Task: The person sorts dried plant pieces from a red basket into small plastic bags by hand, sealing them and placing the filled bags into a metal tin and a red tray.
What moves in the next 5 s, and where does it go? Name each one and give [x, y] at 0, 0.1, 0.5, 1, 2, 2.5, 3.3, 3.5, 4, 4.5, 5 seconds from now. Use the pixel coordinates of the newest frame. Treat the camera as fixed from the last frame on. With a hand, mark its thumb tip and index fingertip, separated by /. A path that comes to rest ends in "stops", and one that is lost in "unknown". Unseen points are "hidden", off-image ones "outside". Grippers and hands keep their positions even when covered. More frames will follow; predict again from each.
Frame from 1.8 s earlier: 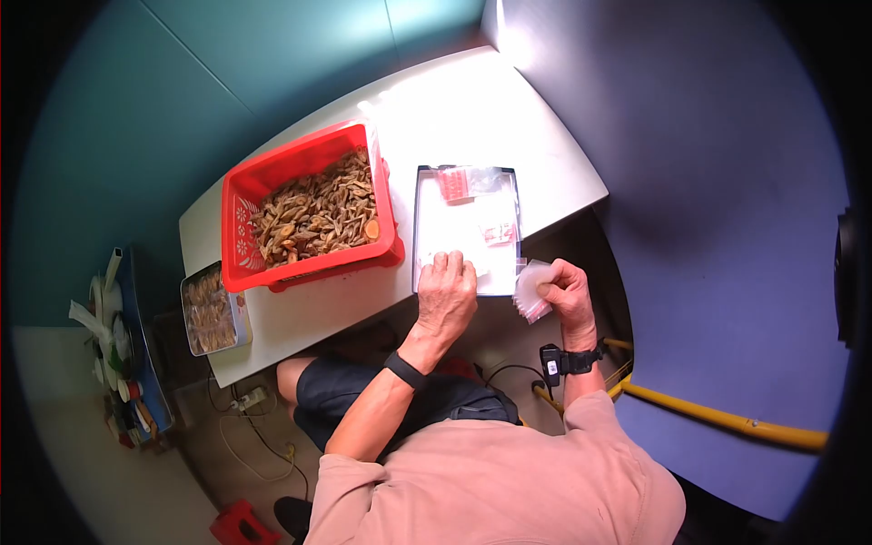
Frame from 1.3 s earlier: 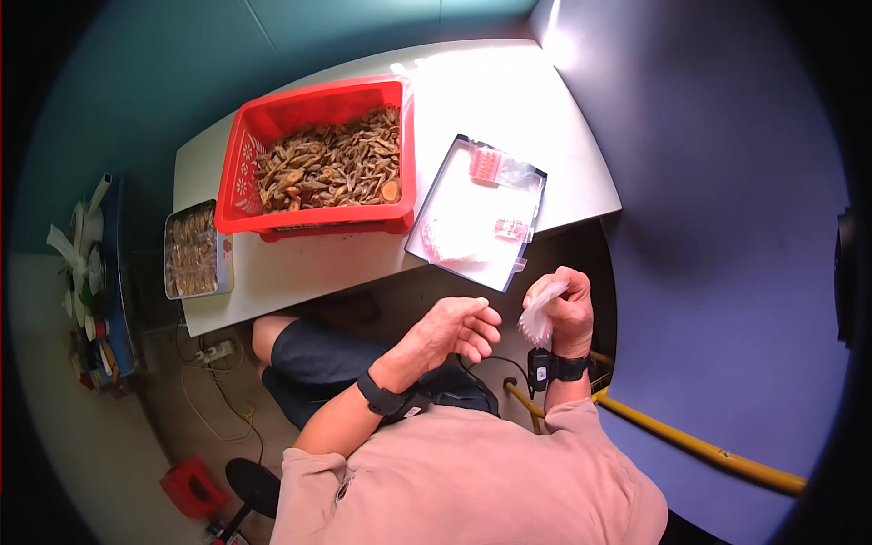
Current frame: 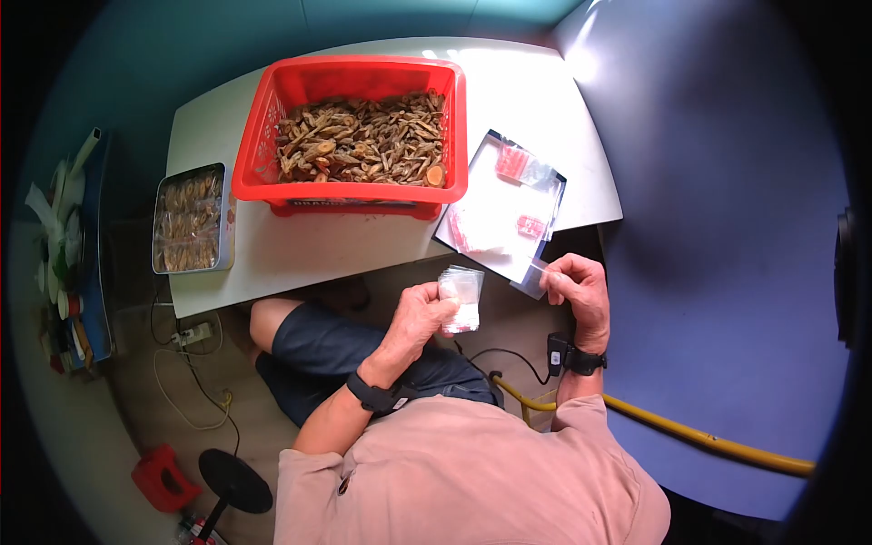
stack of empty zip bags: [461, 298] [461, 310] [438, 361] [409, 397] [403, 392] [408, 391] [411, 339] [429, 334] [530, 302] stops
single empty zip bag: [531, 279] [521, 301] [437, 340] hidden hidden hidden hidden hidden hidden hidden hidden
left hand: [458, 303]/[463, 301] [456, 315]/[459, 315] [436, 354]/[435, 353] [411, 393]/[415, 388] [396, 406]/[410, 396] [401, 408]/[417, 393] [410, 350]/[416, 333] [428, 344]/[432, 329] [489, 261]/[495, 229] [497, 282]/[501, 249] [505, 279]/[494, 231]
right hand: [550, 274]/[549, 280] [544, 300]/[548, 302] [461, 369]/[460, 361] [418, 396]/[413, 382] [404, 373]/[394, 344] [393, 329]/[377, 316] [420, 351]/[415, 344] [435, 340]/[427, 333] [537, 300]/[528, 287] stops

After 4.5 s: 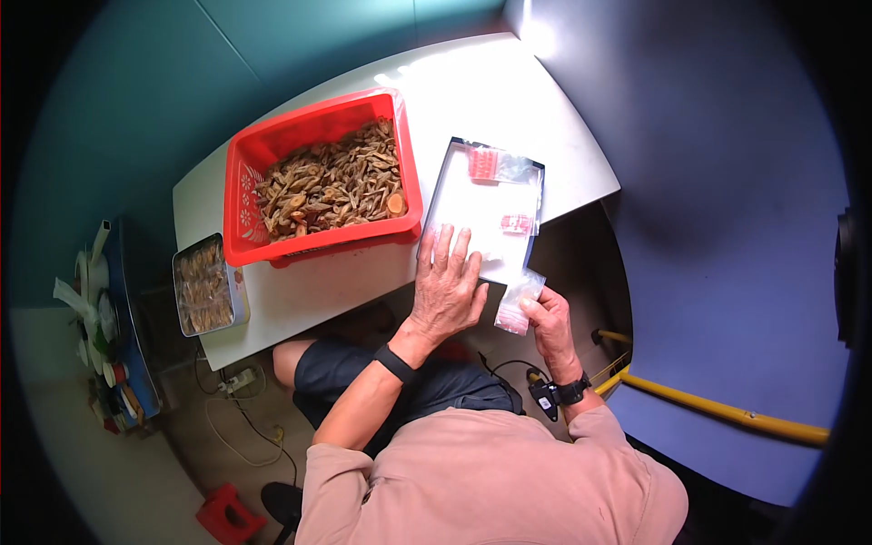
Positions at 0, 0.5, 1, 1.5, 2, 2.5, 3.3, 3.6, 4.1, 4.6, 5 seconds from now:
stack of empty zip bags: [519, 302] [515, 299] [494, 288] [493, 263] [492, 256] [497, 256] [489, 260] [490, 252] [487, 246] [483, 250] [479, 241]
left hand: [482, 288]/[476, 255] [491, 283]/[468, 238] [472, 274]/[466, 254] [470, 270]/[467, 260] [470, 278]/[471, 260] [470, 264]/[471, 253] [470, 250]/[466, 249] [480, 254]/[472, 253] stops
right hand: [526, 300]/[516, 290] [521, 297]/[512, 284] [501, 291]/[488, 289] [500, 268]/[489, 270] [505, 256]/[499, 263] [508, 255]/[502, 259] [491, 262]/[495, 272] [493, 259]/[497, 272] [487, 249]/[493, 272] [490, 252]/[493, 262] [483, 248]/[480, 256]

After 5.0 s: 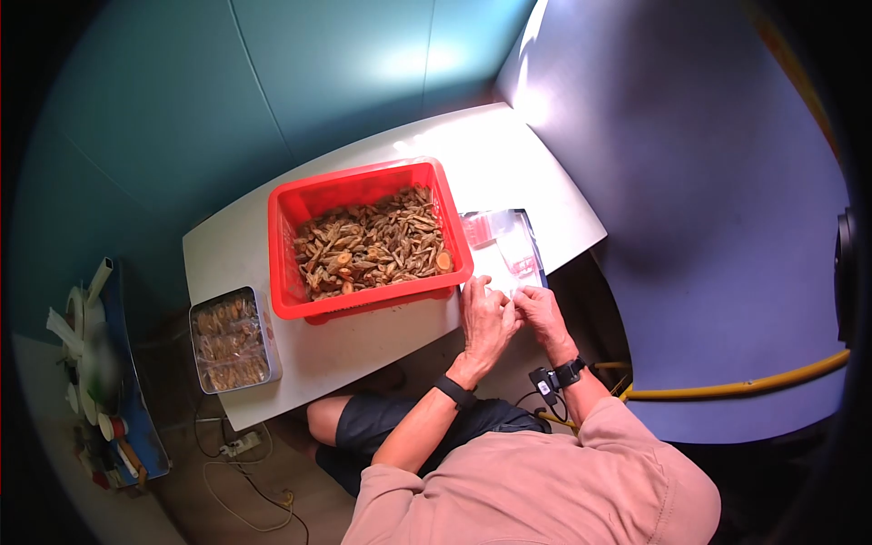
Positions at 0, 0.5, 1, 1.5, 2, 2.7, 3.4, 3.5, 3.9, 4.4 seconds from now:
stack of empty zip bags: [508, 292] [505, 291] [496, 301] [492, 310] hidden hidden hidden hidden hidden hidden
small clear bag of plant pieces: hidden hidden hidden hidden hidden hidden [236, 332] [231, 333] [222, 338] [267, 500]
left hand: [509, 303]/[502, 301] [505, 305]/[501, 303] [496, 320]/[493, 304] [385, 436]/[376, 426] [351, 530]/[349, 524] [346, 506]/[346, 502] [338, 496]/[339, 493] [337, 496]/[337, 493] [336, 496]/[339, 493] [279, 508]/[281, 503]
right hand: [511, 297]/[509, 304] [506, 303]/[506, 309] [505, 303]/[500, 301] [512, 319]/[512, 298] [325, 470]/[316, 467] [229, 334]/[219, 328] [248, 337]/[238, 330] [243, 339]/[234, 331] [232, 348]/[226, 336] [269, 506]/[261, 497]

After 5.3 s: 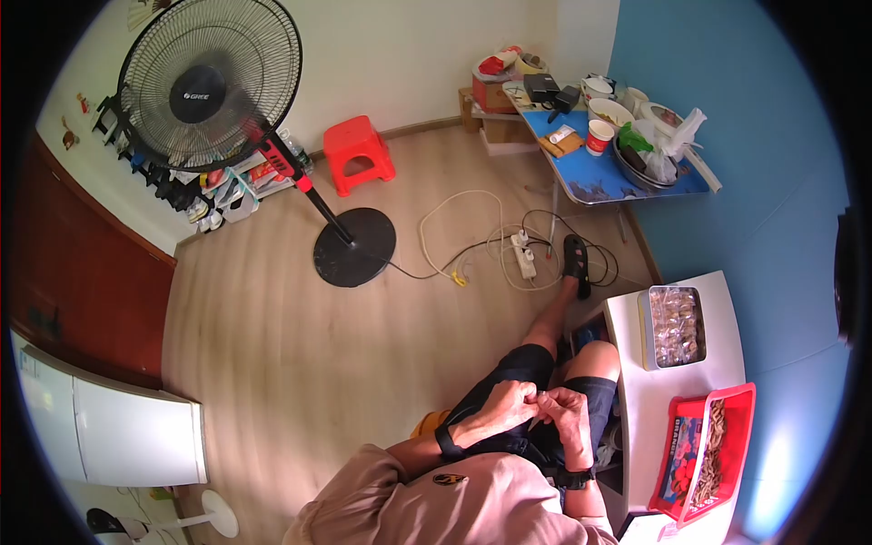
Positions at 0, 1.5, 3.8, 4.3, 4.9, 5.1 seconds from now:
small clear bag of plant pieces: [535, 399] [640, 422] [722, 427] [734, 420] [608, 407] [596, 404]
left hand: [540, 404]/[530, 406] [643, 412]/[642, 415] [689, 397]/[694, 391] [664, 385]/[665, 377] [615, 412]/[630, 415] [597, 399]/[613, 402]
right hand: [542, 397]/[538, 403] [654, 423]/[642, 424] [727, 438]/[726, 439] [741, 432]/[740, 432] [619, 396]/[618, 387] [643, 360]/[642, 353]

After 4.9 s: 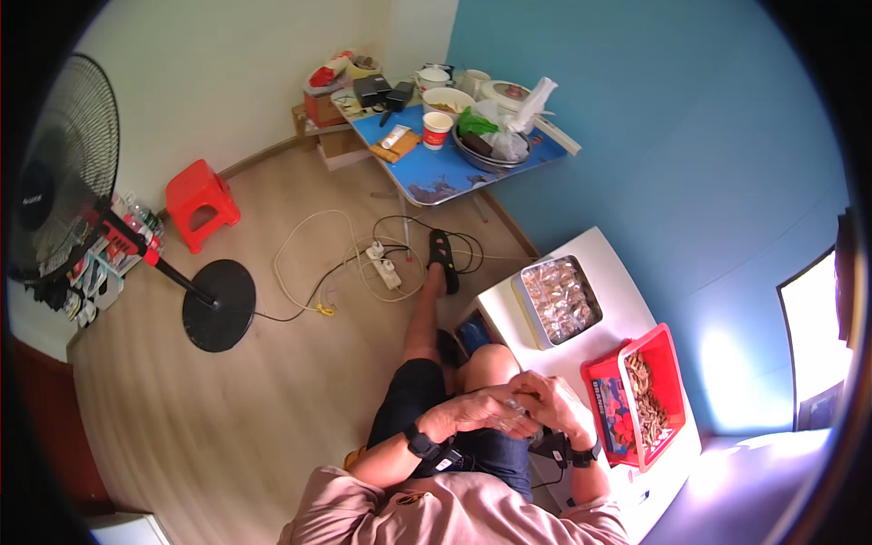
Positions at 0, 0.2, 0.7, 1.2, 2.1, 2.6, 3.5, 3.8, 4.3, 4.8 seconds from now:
small clear bag of plant pieces: [512, 410] [500, 408] [467, 375] [459, 370] [455, 365] [482, 347] hidden hidden hidden hidden
small clear bag of plant pieces: hidden hidden hidden [565, 317] [581, 313] [537, 327] [481, 391] [496, 394] [503, 386] [564, 395]
left hand: [522, 415]/[540, 409] [499, 405]/[518, 399] [470, 387]/[485, 376] [466, 373]/[476, 371] [465, 370]/[473, 370] [503, 351]/[498, 345] [492, 398]/[485, 400] [501, 402]/[493, 407] [497, 389]/[493, 386] [556, 392]/[558, 385]
right hand: [520, 396]/[516, 388] [535, 351]/[531, 344] [558, 325]/[563, 311] [568, 327]/[570, 322] [585, 318]/[586, 309] [539, 332]/[542, 323] [487, 394]/[486, 394] [502, 390]/[495, 397] [518, 384]/[514, 376] [582, 395]/[575, 400]

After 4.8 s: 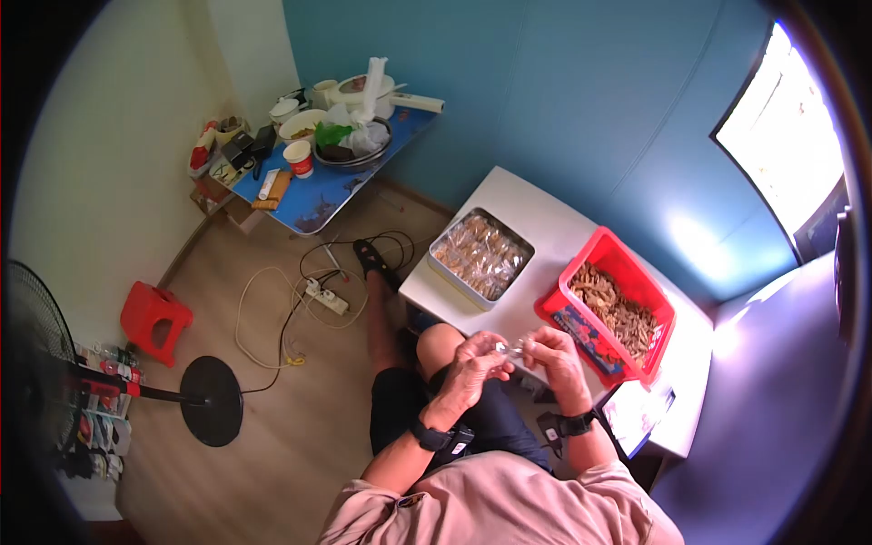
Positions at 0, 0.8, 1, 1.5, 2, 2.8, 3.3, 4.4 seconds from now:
small clear bag of plant pieces: [512, 350] [615, 278] [611, 278] [626, 269] [433, 406] [429, 425] [440, 400] [429, 378]
left hand: [503, 351]/[503, 343] [537, 317]/[539, 314] [514, 319]/[515, 315] [483, 326]/[499, 330] [420, 374]/[445, 381] [438, 418]/[450, 417] [449, 394]/[469, 395] [438, 367]/[454, 370]
right hand: [530, 343]/[526, 351] [628, 264]/[629, 269] [615, 259]/[617, 264] [623, 257]/[627, 266] [439, 390]/[431, 385] [433, 408]/[432, 400] [445, 373]/[444, 368] [500, 278]/[498, 276]

